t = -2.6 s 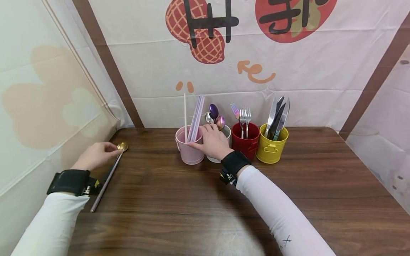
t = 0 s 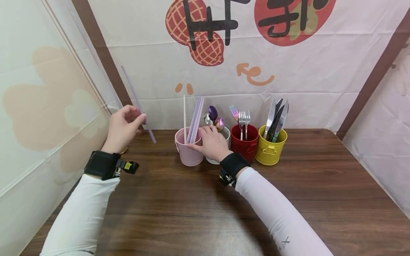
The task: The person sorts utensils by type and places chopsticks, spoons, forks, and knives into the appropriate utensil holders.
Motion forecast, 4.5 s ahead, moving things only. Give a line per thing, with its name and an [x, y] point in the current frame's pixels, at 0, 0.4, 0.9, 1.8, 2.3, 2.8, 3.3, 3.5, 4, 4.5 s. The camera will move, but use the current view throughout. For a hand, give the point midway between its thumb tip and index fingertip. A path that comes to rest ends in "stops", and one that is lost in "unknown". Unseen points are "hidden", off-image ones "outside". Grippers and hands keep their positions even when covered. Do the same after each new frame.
lilac chopstick: [139, 105] [151, 96] [169, 110] [188, 118] stops
left hand: [137, 115] [151, 107] [166, 120] [166, 129] [137, 126] [107, 140] [107, 157] [107, 161] [105, 161] unknown

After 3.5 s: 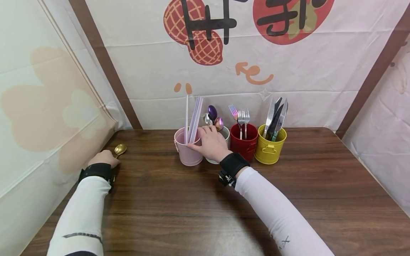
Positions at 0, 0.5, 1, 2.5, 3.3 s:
gold spoon with green handle: [113, 161] [113, 161] hidden [162, 108] [200, 121]
right hand: [183, 138] [183, 137] [183, 138] [209, 133] [209, 133]

